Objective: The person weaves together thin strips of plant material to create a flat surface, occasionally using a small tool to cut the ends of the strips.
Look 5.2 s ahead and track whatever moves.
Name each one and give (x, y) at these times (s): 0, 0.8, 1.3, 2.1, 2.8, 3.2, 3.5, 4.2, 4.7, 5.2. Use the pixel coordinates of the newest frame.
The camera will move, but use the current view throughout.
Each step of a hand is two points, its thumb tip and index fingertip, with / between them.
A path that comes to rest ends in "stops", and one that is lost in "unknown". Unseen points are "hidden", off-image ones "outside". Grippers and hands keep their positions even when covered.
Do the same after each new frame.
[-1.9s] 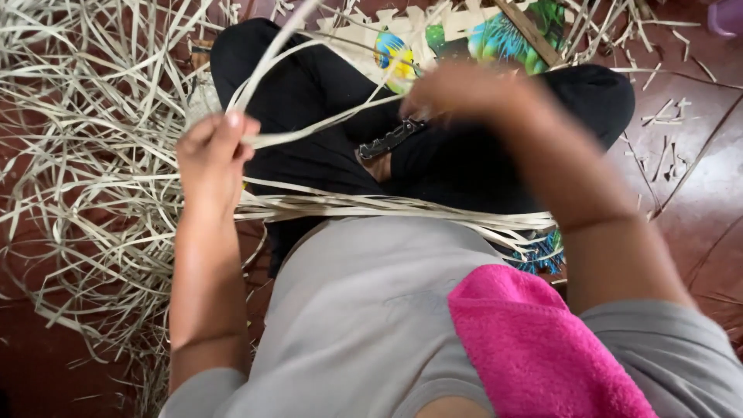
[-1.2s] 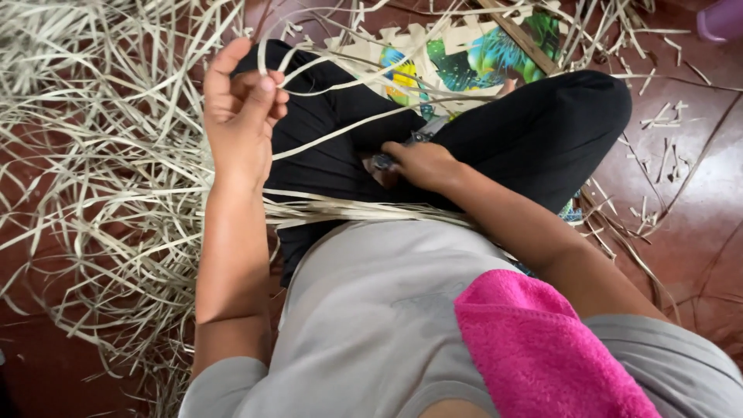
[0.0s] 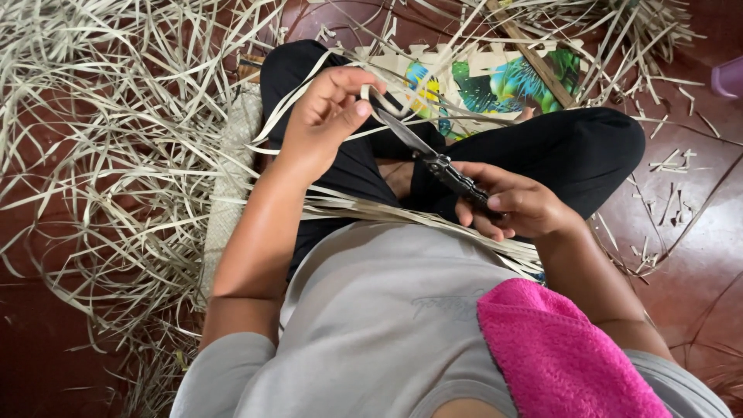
folding knife with dark handle: (439, 165) (428, 122) (436, 113) (389, 177) (421, 170) stops
long pale leaf strip: (366, 93) (414, 115) (418, 108) (311, 55) (384, 122) (389, 114) (280, 81) (416, 157) (448, 96) (426, 107)
left hand: (369, 106)/(372, 85) (407, 121)/(402, 114) (408, 122)/(407, 127) (289, 58)/(288, 62) (379, 120)/(385, 114) (387, 113)/(391, 111) (67, 90)/(66, 77) (442, 112)/(428, 125) (440, 103)/(448, 111) (420, 113)/(427, 121)
right hand: (493, 203)/(450, 168) (442, 153)/(447, 134) (442, 138)/(464, 115) (394, 191)/(393, 170) (407, 138)/(407, 108) (402, 130)/(396, 127) (500, 91)/(491, 92) (347, 219)/(346, 219) (475, 114)/(483, 107) (485, 65)/(485, 76)

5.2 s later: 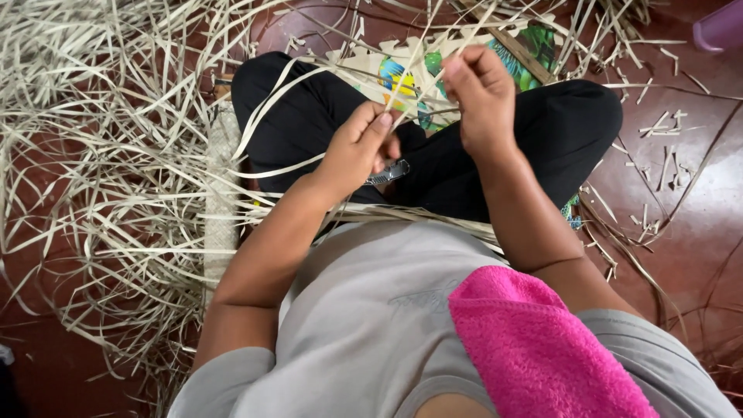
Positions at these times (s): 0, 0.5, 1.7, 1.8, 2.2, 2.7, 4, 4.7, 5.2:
folding knife with dark handle: (381, 175) (381, 175) (382, 148) (388, 146) (440, 117) (358, 192) (360, 183) stops
long pale leaf strip: (395, 111) (307, 94) (375, 134) (377, 137) (362, 130) (320, 113) (362, 108) (367, 120) (373, 126)
left hand: (389, 119)/(399, 125) (306, 102)/(308, 109) (366, 141)/(360, 143) (367, 144)/(361, 145) (328, 143)/(326, 149) (310, 119)/(319, 114) (355, 112)/(360, 108) (360, 124)/(363, 125) (371, 137)/(352, 141)
right hand: (447, 63)/(449, 73) (371, 158)/(370, 159) (390, 132)/(390, 159) (398, 133)/(400, 162) (460, 84)/(442, 119) (358, 192)/(365, 190) (372, 130)/(382, 133) (369, 127)/(373, 120) (375, 124)/(374, 117)

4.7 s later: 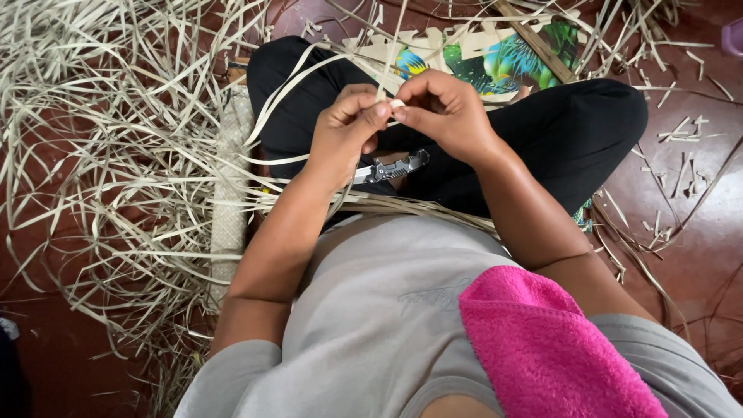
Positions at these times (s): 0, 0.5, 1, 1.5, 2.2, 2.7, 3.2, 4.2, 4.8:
long pale leaf strip: (392, 104) (397, 112) (399, 132) (407, 116) (405, 114) (406, 122) (381, 101) (437, 108) (415, 102)
left hand: (384, 108)/(387, 109) (394, 123)/(374, 127) (405, 144)/(391, 135) (407, 132)/(404, 117) (397, 124)/(391, 133) (402, 132)/(398, 136) (381, 114)/(391, 133) (420, 132)/(424, 130) (410, 116)/(418, 99)
right hand: (394, 112)/(399, 105) (401, 109)/(400, 102) (400, 134)/(395, 107) (419, 107)/(426, 95) (462, 75)/(452, 61) (415, 119)/(423, 117) (550, 210)/(547, 209) (458, 77)/(466, 66) (408, 128)/(422, 137)

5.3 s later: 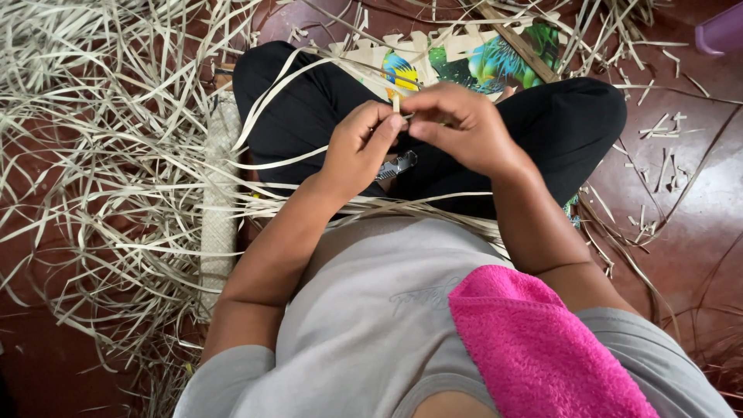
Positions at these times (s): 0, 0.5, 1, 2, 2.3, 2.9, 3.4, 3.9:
long pale leaf strip: (397, 108) (393, 113) (405, 119) (410, 128) (412, 122) (411, 124) (417, 124) (411, 133)
left hand: (395, 116)/(402, 127) (398, 119)/(398, 134) (396, 127)/(398, 129) (404, 146)/(398, 129) (403, 142)/(406, 115) (407, 140)/(410, 114) (406, 141)/(402, 139) (405, 144)/(402, 146)
right hand: (411, 129)/(403, 105) (402, 132)/(399, 111) (416, 114)/(413, 106) (415, 121)/(417, 108) (423, 113)/(422, 104) (421, 114)/(423, 108) (438, 101)/(440, 95) (419, 135)/(409, 111)

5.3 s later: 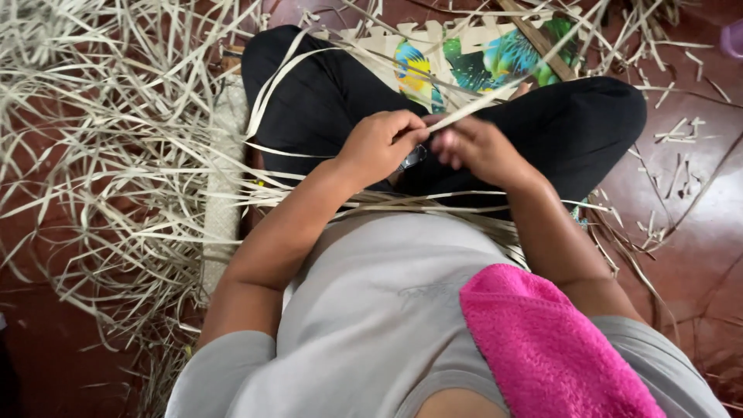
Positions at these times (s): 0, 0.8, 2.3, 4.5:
long pale leaf strip: (439, 124) (168, 64) outside outside
left hand: (425, 134)/(422, 137) (161, 88)/(146, 78) outside outside
right hand: (442, 136)/(424, 121) outside (473, 30)/(469, 40) outside

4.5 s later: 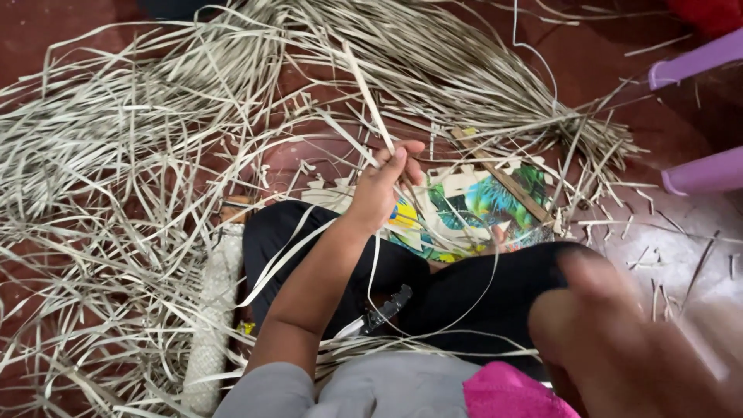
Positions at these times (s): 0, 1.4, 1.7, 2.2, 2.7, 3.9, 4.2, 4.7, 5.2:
folding knife with dark handle: (374, 318) (374, 318) (374, 318) (374, 318) (374, 318) (374, 318) (374, 318) (374, 318) (376, 303)
long pale leaf strip: (395, 157) (397, 187) (369, 176) (394, 163) (406, 168) (504, 145) (451, 158) (375, 138) (374, 135)
left hand: (403, 151)/(422, 147) (418, 171)/(436, 170) (305, 127)/(338, 109) (303, 114)/(308, 85) (355, 123)/(365, 114) (375, 180)/(380, 191) (453, 178)/(454, 159) (371, 143)/(375, 145) (372, 139)/(374, 137)
right hand: (568, 297)/(546, 209) (412, 204)/(412, 226) (420, 204)/(425, 225) (449, 188)/(447, 204) (444, 184)/(436, 196) (511, 158)/(506, 161) (456, 172)/(453, 165) (422, 198)/(417, 200) (389, 314)/(375, 300)

